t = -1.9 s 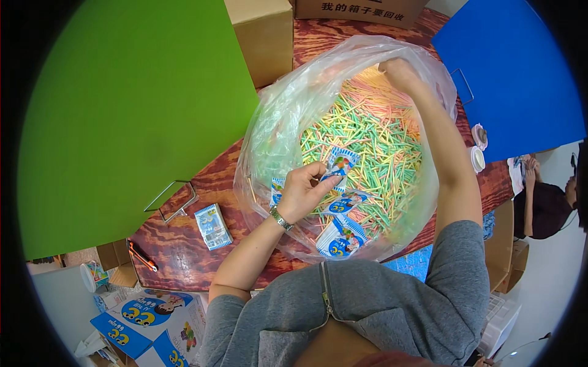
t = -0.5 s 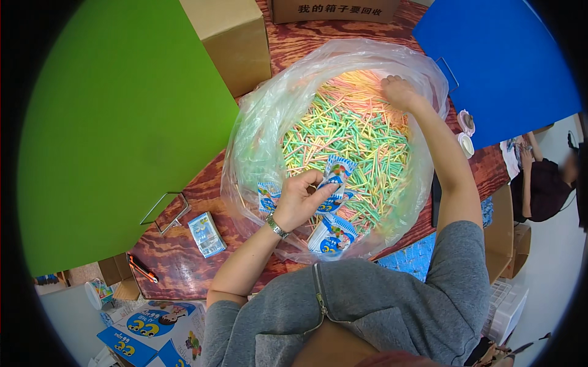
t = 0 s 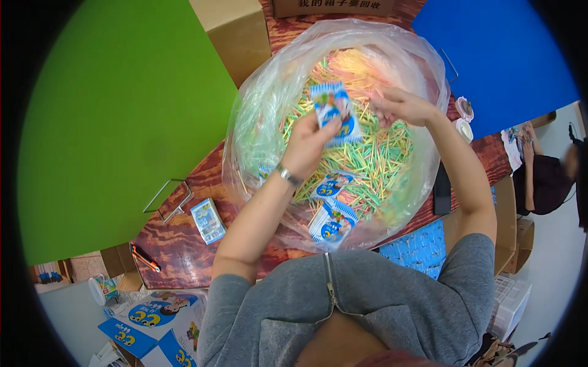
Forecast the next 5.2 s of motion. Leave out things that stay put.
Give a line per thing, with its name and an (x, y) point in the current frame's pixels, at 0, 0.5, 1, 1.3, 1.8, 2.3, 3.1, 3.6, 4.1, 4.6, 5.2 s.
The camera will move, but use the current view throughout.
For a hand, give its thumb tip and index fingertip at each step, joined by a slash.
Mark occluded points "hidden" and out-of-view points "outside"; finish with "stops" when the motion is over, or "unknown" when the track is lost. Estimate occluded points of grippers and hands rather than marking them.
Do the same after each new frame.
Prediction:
blue and white candy packet: (335, 114) (319, 116) (302, 148) (304, 148) (332, 127) (315, 146) (302, 155) (306, 161) (287, 156) (275, 185) (268, 191)
blue and white candy packet: (332, 185) (332, 185) (332, 185) (332, 185) (332, 185) (332, 185) (332, 185) (332, 185) (332, 185) (330, 185) (330, 168)
bunch of candy sticks: (379, 106) (365, 122) (354, 78) (356, 98) (359, 146) (352, 121) (325, 147) (332, 151) hidden hidden hidden
left hand: (341, 121)/(345, 115) (327, 123)/(331, 119) (306, 155)/(304, 158) (308, 156)/(304, 161) (335, 139)/(339, 130) (316, 157)/(302, 157) (304, 161)/(295, 160) (301, 167)/(298, 162) (296, 166)/(290, 156) (273, 191)/(261, 181) (329, 180)/(325, 181)
right hand: (373, 99)/(377, 110) (360, 121)/(363, 129) (357, 86)/(357, 82) (355, 87)/(353, 84) (348, 137)/(349, 145) (346, 139)/(334, 126) (329, 164)/(301, 130) (335, 164)/(307, 128) (295, 161)/(271, 134) (342, 177)/(342, 166) (332, 165)/(332, 156)

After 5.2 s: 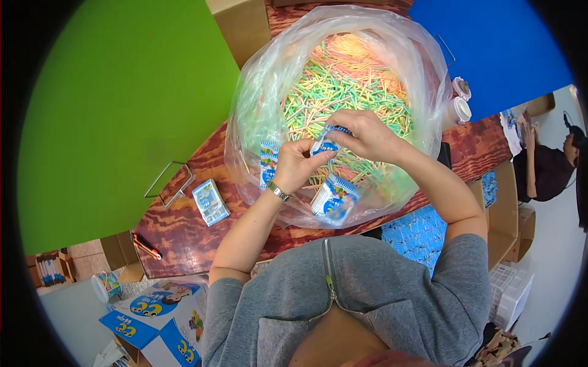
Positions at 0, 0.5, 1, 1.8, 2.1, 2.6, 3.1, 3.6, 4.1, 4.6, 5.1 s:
blue and white candy packet: (329, 142) (331, 143) (336, 147) (333, 124) (308, 129) (298, 132) (301, 142) (291, 148) (276, 180) (270, 175) (270, 175)
blue and white candy packet: (334, 200) (334, 200) (334, 200) (334, 200) (334, 200) (334, 200) (334, 200) (334, 200) (335, 201) (335, 184) (338, 160)
bunch of candy sticks: hidden hidden hidden (356, 129) (347, 106) (325, 116) (324, 125) hidden hidden hidden hidden
left hand: (329, 156)/(325, 157) (332, 157)/(325, 159) (336, 159)/(326, 162) (336, 132)/(337, 129) (313, 143)/(303, 142) (305, 140)/(291, 140) (303, 143)/(295, 139) (304, 156)/(298, 144) (277, 185)/(267, 176) (326, 184)/(324, 175) (339, 169)/(328, 171)
right hand: (331, 138)/(331, 130) (399, 77)/(387, 71) (397, 78)/(388, 74) (348, 134)/(351, 144) (346, 119)/(353, 119) (337, 127)/(350, 117) (338, 139)/(353, 120) (304, 148)/(285, 125) (344, 193)/(348, 179) (347, 168)/(347, 162) (346, 157)/(340, 148)

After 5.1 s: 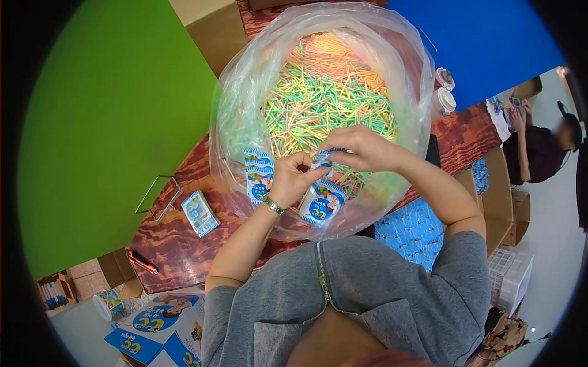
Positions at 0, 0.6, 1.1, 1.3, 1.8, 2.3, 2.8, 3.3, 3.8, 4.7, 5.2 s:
blue and white candy packet: (323, 161) (318, 160) (321, 156) (322, 156) (302, 113) (319, 127) (316, 136) (295, 133) (293, 135) (263, 188) (256, 182)
bunch of candy sticks: hidden hidden hidden hidden (350, 109) (343, 139) (325, 102) (314, 120) (302, 127) hidden hidden
left hand: (325, 170)/(314, 173) (318, 173)/(307, 174) (322, 170)/(310, 172) (322, 170)/(308, 172) (311, 121)/(310, 114) (318, 133)/(319, 125) (320, 142)/(323, 133) (298, 141)/(285, 140) (297, 147)/(286, 140) (269, 192)/(252, 177) (306, 187)/(307, 174)
right hand: (331, 158)/(324, 150) (350, 77)/(342, 65) (348, 70)/(347, 67) (344, 71)/(344, 68) (338, 104)/(338, 111) (322, 129)/(318, 134) (318, 100)/(313, 110) (324, 134)/(333, 117) (314, 137)/(309, 111) (331, 188)/(331, 176) (341, 176)/(336, 173)

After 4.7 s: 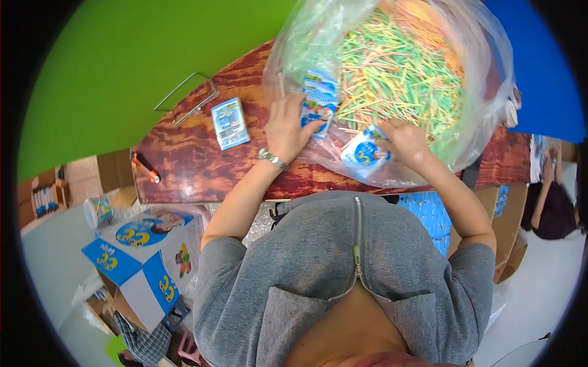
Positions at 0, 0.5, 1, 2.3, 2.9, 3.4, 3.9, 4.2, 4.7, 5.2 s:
blue and white candy packet: (367, 149) (375, 150) (388, 126) (387, 100) (390, 88) (440, 43) (419, 63) (398, 62) (386, 66) (368, 79)
bunch of candy sticks: hidden hidden hidden hidden (434, 28) (421, 94) (436, 57) (439, 63) (414, 61) hidden
left hand: (321, 122)/(309, 100) (371, 128)/(378, 116) (384, 129)/(378, 116) (379, 115)/(366, 115) (383, 98)/(379, 99) (429, 45)/(431, 50) (407, 69)/(413, 68) (375, 73)/(370, 69) (369, 73)/(369, 66) (366, 88)/(363, 83)
right hand: (382, 143)/(386, 131) (398, 135)/(394, 130) (407, 112)/(407, 107) (425, 48)/(426, 38) (438, 39)/(440, 35) (413, 74)/(405, 82) (433, 53)/(422, 50) (439, 75)/(444, 72) (415, 73)/(426, 55) (377, 83)/(357, 47)

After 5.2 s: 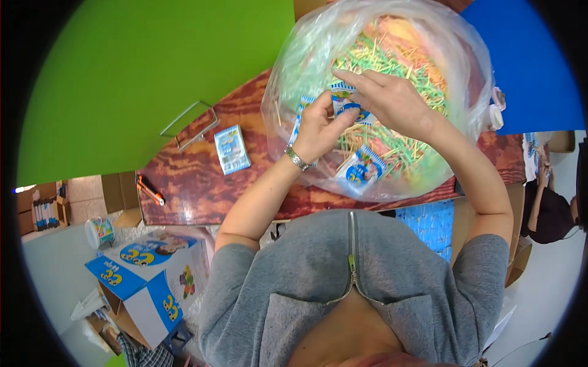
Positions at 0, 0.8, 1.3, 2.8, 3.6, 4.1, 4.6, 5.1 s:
blue and white candy packet: (349, 103) (314, 137) (311, 148) stops
blue and white candy packet: (361, 170) (367, 157) (378, 121) (368, 92) (399, 68) (364, 80) (355, 90) (342, 109)
bunch of candy sticks: hidden hidden hidden hidden (398, 107) (401, 67) (377, 86) hidden
left hand: (350, 111)/(348, 107) (332, 150)/(326, 128) (372, 135)/(361, 136) (372, 103)/(370, 101) (395, 74)/(398, 74) (358, 93)/(345, 93) (358, 99)/(346, 94) (344, 123)/(341, 111)
right hand: (359, 105)/(338, 74) (384, 151)/(381, 144) (383, 120)/(386, 113) (408, 46)/(414, 47) (388, 94)/(382, 97) (402, 77)/(391, 63) (387, 100)/(361, 63) (356, 109)/(344, 80)

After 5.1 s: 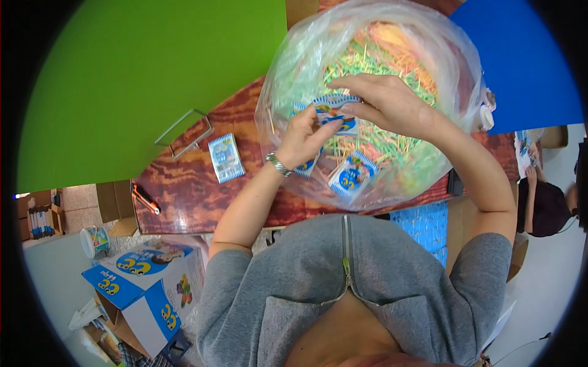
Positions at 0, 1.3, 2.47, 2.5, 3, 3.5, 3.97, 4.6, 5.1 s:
blue and white candy packet: (335, 115) (311, 152) stops
blue and white candy packet: (353, 175) (361, 124) (350, 115) (351, 114) (350, 74) (367, 57) (354, 76) (367, 99) (352, 92)
bunch of candy sticks: hidden hidden hidden hidden (401, 56) (382, 105) (386, 90) (381, 88) (389, 96)
left hand: (337, 129)/(334, 117) (362, 137)/(353, 140) (346, 126)/(338, 125) (347, 125)/(337, 125) (361, 84)/(359, 82) (368, 56)/(371, 61) (366, 81)/(371, 79) (367, 102)/(373, 96) (359, 109)/(362, 100)
right hand: (349, 115)/(337, 86) (375, 118)/(374, 109) (382, 49)/(383, 44) (382, 49)/(383, 44) (393, 44)/(396, 56) (372, 84)/(365, 93) (377, 80)/(370, 84) (378, 85)/(368, 83) (381, 97)/(375, 104)

